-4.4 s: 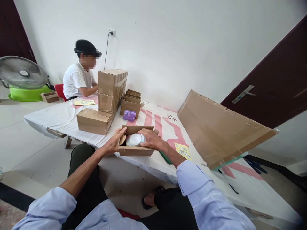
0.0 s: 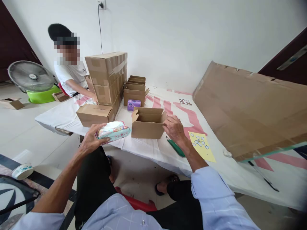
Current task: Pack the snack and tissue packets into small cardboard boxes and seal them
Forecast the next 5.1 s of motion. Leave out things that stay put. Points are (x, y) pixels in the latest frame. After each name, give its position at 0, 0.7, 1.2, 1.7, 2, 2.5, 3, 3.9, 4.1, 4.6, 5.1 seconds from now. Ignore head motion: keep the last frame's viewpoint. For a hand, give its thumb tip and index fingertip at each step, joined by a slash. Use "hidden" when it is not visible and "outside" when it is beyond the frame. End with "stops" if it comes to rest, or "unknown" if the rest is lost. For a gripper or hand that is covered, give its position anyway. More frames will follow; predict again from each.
small open cardboard box: (148, 124) (146, 116) (134, 109) (133, 96) stops
pink and teal wet tissue packet: (113, 132) (126, 139) (132, 127) (133, 121) (133, 121) (135, 121) (133, 115) (133, 107) (132, 107) stops
small cardboard box: (94, 115) (94, 115) (94, 115) (94, 115) (94, 115) (94, 115) (94, 115) (94, 115) (94, 115) (98, 116) (117, 123)
left hand: (110, 137)/(107, 125) (121, 145)/(124, 132) (128, 132)/(129, 121) (128, 125)/(128, 116) (130, 127)/(132, 120) (133, 126)/(134, 121) (131, 119)/(131, 114) (132, 110)/(132, 105) (132, 113)/(133, 108) (91, 108)/(87, 104) (105, 121)/(102, 115)
right hand: (162, 125)/(161, 127) (161, 116)/(157, 116) (144, 113)/(141, 109) (156, 140)/(153, 136) (157, 144)/(154, 143) (156, 144)/(154, 144) (156, 144)/(154, 144) (157, 144)/(155, 145) (157, 143)/(155, 145) (157, 142)/(156, 143) (151, 140)/(152, 133)

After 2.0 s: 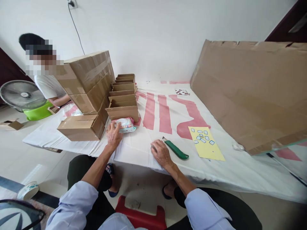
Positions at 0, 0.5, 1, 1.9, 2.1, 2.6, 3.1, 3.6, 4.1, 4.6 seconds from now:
pink and teal wet tissue packet: (125, 125) (127, 125) (125, 119) (124, 110) (122, 110) stops
small cardboard box: (80, 128) (80, 128) (80, 128) (80, 128) (80, 128) (85, 127) (105, 131) (128, 141) (128, 143) (129, 145)
left hand: (121, 133)/(122, 125) (125, 132)/(124, 126) (122, 124)/(122, 118) (122, 114)/(121, 108) (122, 117)/(123, 111) (73, 121)/(69, 117) (90, 132)/(87, 126) (107, 143)/(106, 130) (106, 147)/(106, 138) (104, 149)/(106, 144)
right hand: (153, 147)/(149, 147) (152, 147)/(150, 147) (153, 148)/(150, 148) (153, 148)/(151, 149) (153, 146)/(151, 149) (153, 145)/(151, 146) (142, 146)/(144, 137) (142, 149)/(145, 135) (142, 150)/(146, 136) (143, 153)/(148, 138)

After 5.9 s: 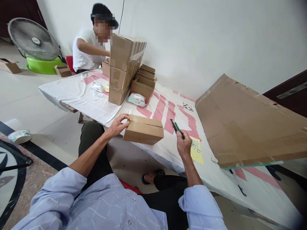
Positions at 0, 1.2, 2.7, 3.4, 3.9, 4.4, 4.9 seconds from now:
green utility knife: (178, 130) (147, 118) (169, 122) (178, 133) (171, 149) stops
left hand: (128, 124)/(129, 121) (129, 124)/(129, 122) (128, 123)/(129, 122) (130, 126)/(133, 115) (130, 129)/(133, 116) (130, 132)/(134, 117) (136, 132)/(138, 121)
right hand: (177, 132)/(174, 132) (148, 119)/(145, 121) (169, 123)/(166, 123) (175, 135)/(173, 132) (172, 136)/(169, 131) (163, 141)/(160, 141) (151, 137)/(152, 136)

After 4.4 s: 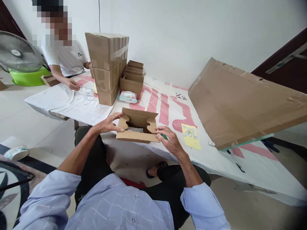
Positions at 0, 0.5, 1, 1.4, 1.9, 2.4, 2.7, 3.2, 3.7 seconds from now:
small cardboard box: (138, 127) (138, 127) (137, 132) (138, 130) (137, 129) (138, 128) (139, 123) (141, 117) (144, 116)
small green and white packet: (135, 130) (135, 130) (135, 130) (134, 133) (136, 128) (139, 122) (141, 118) (151, 118) (135, 144)
left hand: (123, 130)/(125, 114) (130, 129)/(130, 118) (127, 136)/(125, 116) (127, 137)/(124, 113) (126, 140)/(122, 113) (127, 138)/(123, 112) (129, 130)/(127, 106) (131, 123)/(124, 103) (130, 146)/(129, 131)
right hand: (156, 134)/(153, 134) (144, 132)/(146, 130) (150, 133)/(151, 132) (143, 137)/(142, 132) unknown

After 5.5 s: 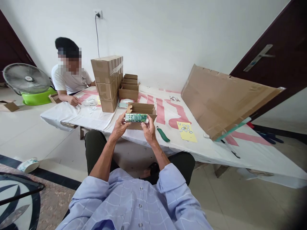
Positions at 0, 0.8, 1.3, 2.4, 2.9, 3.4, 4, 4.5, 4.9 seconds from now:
small cardboard box: (141, 114) (141, 114) (141, 114) (135, 111) (134, 107) (132, 102) (131, 100) (130, 97) (131, 96)
small green and white packet: (136, 118) (130, 138) (115, 124) (125, 124) (130, 116) (133, 113) (131, 110) (131, 106) (132, 105)
left hand: (131, 123)/(127, 110) (127, 146)/(128, 137) (119, 130)/(118, 125) (125, 131)/(124, 125) (129, 122)/(129, 117) (131, 119)/(131, 114) (129, 115)/(129, 111) (129, 111)/(128, 107) (130, 110)/(129, 106)
right hand: (141, 122)/(145, 113) (134, 140)/(134, 132) (149, 122)/(159, 114) (139, 120)/(143, 113) unknown

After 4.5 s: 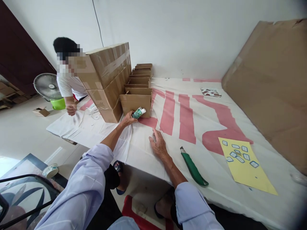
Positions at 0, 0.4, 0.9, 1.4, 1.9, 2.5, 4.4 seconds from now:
left hand: (137, 120)/(136, 115) (139, 118)/(138, 113) (133, 121)/(135, 114) (134, 121)/(136, 115) (134, 119)/(134, 114) (132, 126)/(133, 120) unknown
right hand: (150, 137)/(151, 127) (151, 138)/(151, 128) (149, 138)/(149, 129) (148, 139)/(148, 131) (147, 139)/(146, 132) (172, 146)/(169, 140) outside

